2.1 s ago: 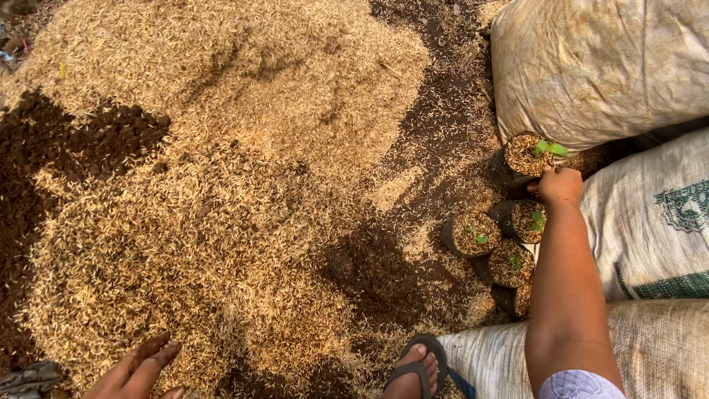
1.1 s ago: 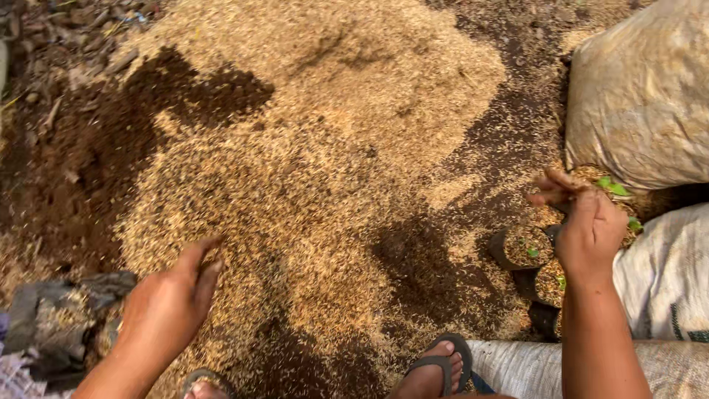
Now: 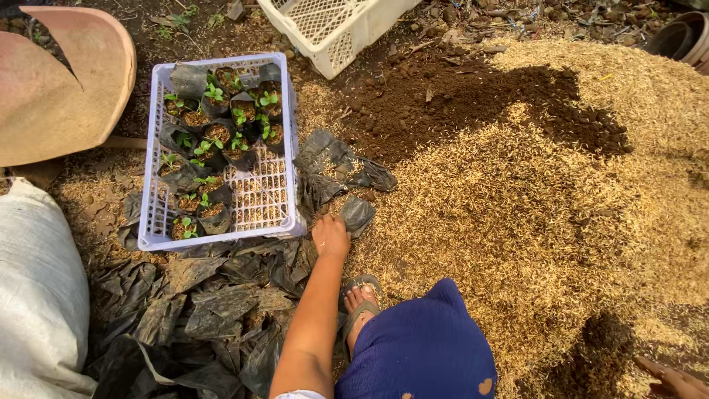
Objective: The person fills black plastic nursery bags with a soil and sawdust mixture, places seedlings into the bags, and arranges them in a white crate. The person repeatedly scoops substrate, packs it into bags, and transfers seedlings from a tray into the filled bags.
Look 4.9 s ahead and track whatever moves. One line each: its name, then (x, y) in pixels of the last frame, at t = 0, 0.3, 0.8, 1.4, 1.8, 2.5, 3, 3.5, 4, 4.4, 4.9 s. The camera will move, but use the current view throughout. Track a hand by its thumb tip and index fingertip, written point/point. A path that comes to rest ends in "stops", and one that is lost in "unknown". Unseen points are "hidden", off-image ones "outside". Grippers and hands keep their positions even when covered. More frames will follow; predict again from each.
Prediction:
black nursery bag: (356, 215) (425, 205) (598, 256) (607, 235) (635, 243) (650, 268) (581, 282) (610, 263) (623, 267) (466, 205) (409, 245)
left hand: (347, 235)/(340, 220) (404, 215)/(400, 208) (571, 233)/(558, 223) (558, 219)/(563, 209) (576, 213)/(585, 200) (612, 218)/(608, 219) (581, 229)/(575, 222) (571, 229)/(578, 212) (629, 242)/(601, 209) (448, 198)/(446, 192) (392, 248)/(388, 236)
right hand: outside/(626, 356) (581, 344)/(583, 297) (637, 266)/(653, 246) (629, 263)/(635, 247) (633, 268)/(598, 250) (594, 314)/(597, 257) (528, 339)/(541, 270) (625, 265)/(578, 278) (590, 296)/(585, 278) (462, 243)/(462, 227) (469, 281)/(443, 260)

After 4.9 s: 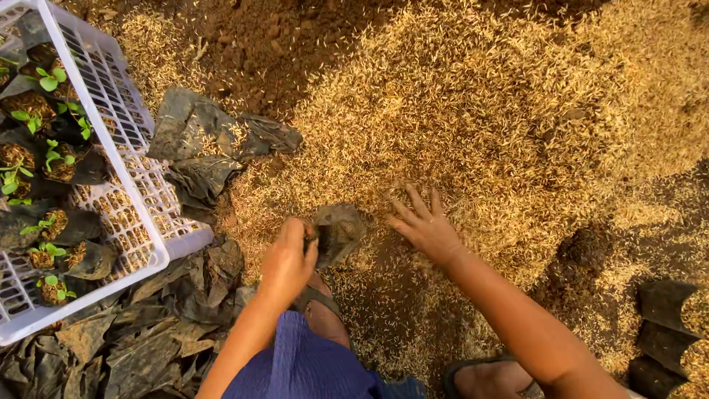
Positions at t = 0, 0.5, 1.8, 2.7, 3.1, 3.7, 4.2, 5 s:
black nursery bag: (336, 232) (360, 226) (394, 240) (388, 243) (381, 247) (371, 239) (349, 253) (378, 245)
left hand: (315, 243)/(305, 230) (338, 239)/(335, 231) (369, 257)/(372, 223) (366, 251)/(377, 227) (361, 254)/(370, 224) (351, 256)/(356, 237) (347, 263)/(340, 251) (368, 227)/(367, 218)
right hand: (421, 233)/(388, 217) (415, 192)/(405, 164) (420, 241)/(431, 219) (438, 223)/(441, 198) (391, 238)/(409, 227) (377, 258)/(377, 254) (341, 215)/(317, 211) (368, 247)/(380, 219)

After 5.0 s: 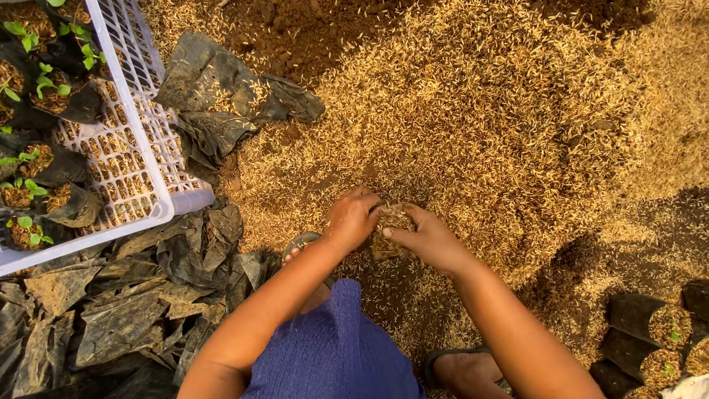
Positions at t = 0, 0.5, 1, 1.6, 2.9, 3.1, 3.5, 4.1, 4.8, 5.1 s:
black nursery bag: (389, 231) (379, 227) (374, 222) (390, 234) (260, 192) (263, 194) (306, 208) (358, 221) (363, 209) (358, 222)
left hand: (377, 211)/(377, 201) (364, 232)/(361, 217) (368, 232)/(369, 225) (387, 230)/(390, 226) (225, 184)/(236, 192) (231, 185)/(241, 197) (280, 194)/(284, 196) (347, 229)/(334, 208) (364, 200)/(364, 190) (353, 217)/(338, 192)
right hand: (384, 234)/(394, 205) (394, 257)/(385, 235) (375, 239)/(388, 243) (387, 243)/(397, 246) (320, 229)/(314, 210) (323, 224)/(303, 208) (456, 122)/(462, 101) (370, 224)/(382, 200) (367, 226)/(373, 208) (371, 239)/(385, 215)

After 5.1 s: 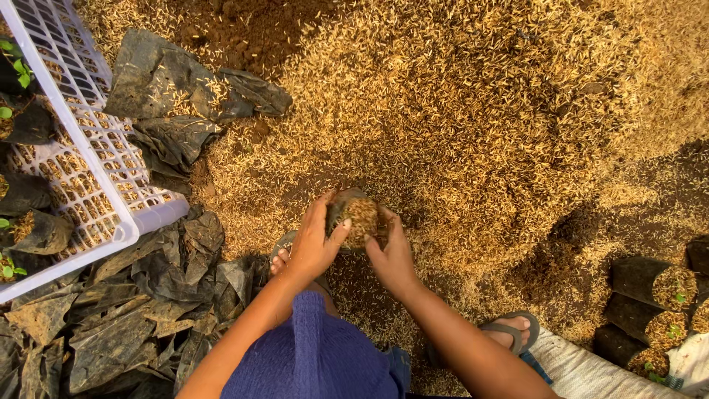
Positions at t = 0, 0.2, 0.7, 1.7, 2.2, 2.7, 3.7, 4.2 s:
left hand: (347, 215)/(331, 189) (350, 213)/(342, 184) (351, 208)/(346, 187) (132, 344)/(43, 240) (95, 269)/(55, 241) outside (155, 398)/(135, 367) outside/(214, 392)
right hand: (369, 235)/(383, 209) (374, 230)/(382, 205) (372, 216)/(382, 208) (674, 323)/(680, 287) (667, 365)/(671, 316) (463, 327)/(449, 315) (286, 250)/(281, 218) (465, 237)/(447, 211)

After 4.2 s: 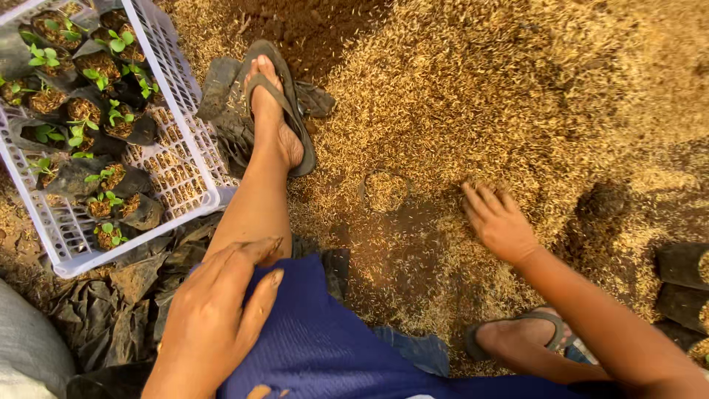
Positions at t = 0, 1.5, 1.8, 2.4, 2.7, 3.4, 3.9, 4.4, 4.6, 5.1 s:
small black seedling bag: (62, 176) (62, 176) (62, 176) (63, 168) outside outside outside (672, 217) (644, 206) (633, 217)
green seedling with root ball: (43, 168) (43, 168) (43, 168) (51, 162) outside outside outside outside (679, 197) (665, 209)
left hand: (273, 273)/(264, 244) (236, 224)/(222, 203) (84, 193)/(60, 187) (53, 183)/(44, 181) outside outside outside outside/(676, 182) (662, 207)/(641, 183) (635, 201)/(629, 197)
right hand: (484, 221)/(465, 198) (541, 269)/(538, 235) (391, 233)/(389, 229) (334, 210)/(324, 213) (363, 221)/(365, 208) (708, 244)/outside outside outside/(705, 220) outside unknown

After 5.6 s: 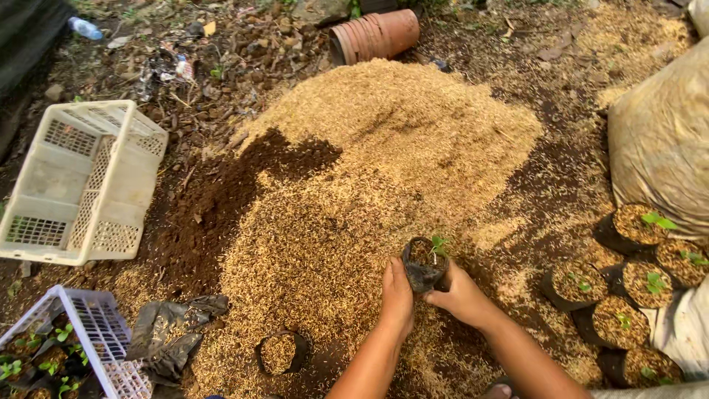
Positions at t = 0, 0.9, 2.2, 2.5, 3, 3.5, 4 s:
small black seedling bag: (424, 265) (452, 248) (459, 250) (430, 251) (409, 246) (418, 244) (467, 262)
green seedling with root ball: (434, 249) (473, 231) (495, 247) (456, 241) (435, 233) (449, 233) (499, 262)
left hand: (393, 259)/(409, 255) (415, 248)/(448, 247) (445, 263)/(432, 245) (425, 256)/(417, 244) (404, 252)/(398, 243) (413, 256)/(395, 241) (449, 267)/(444, 255)
right hand: (424, 295)/(427, 254) (441, 273)/(445, 233) (464, 259)/(459, 220) (471, 253)/(488, 237) (449, 278)/(451, 278) (488, 249)/(496, 220) (482, 264)/(456, 250)

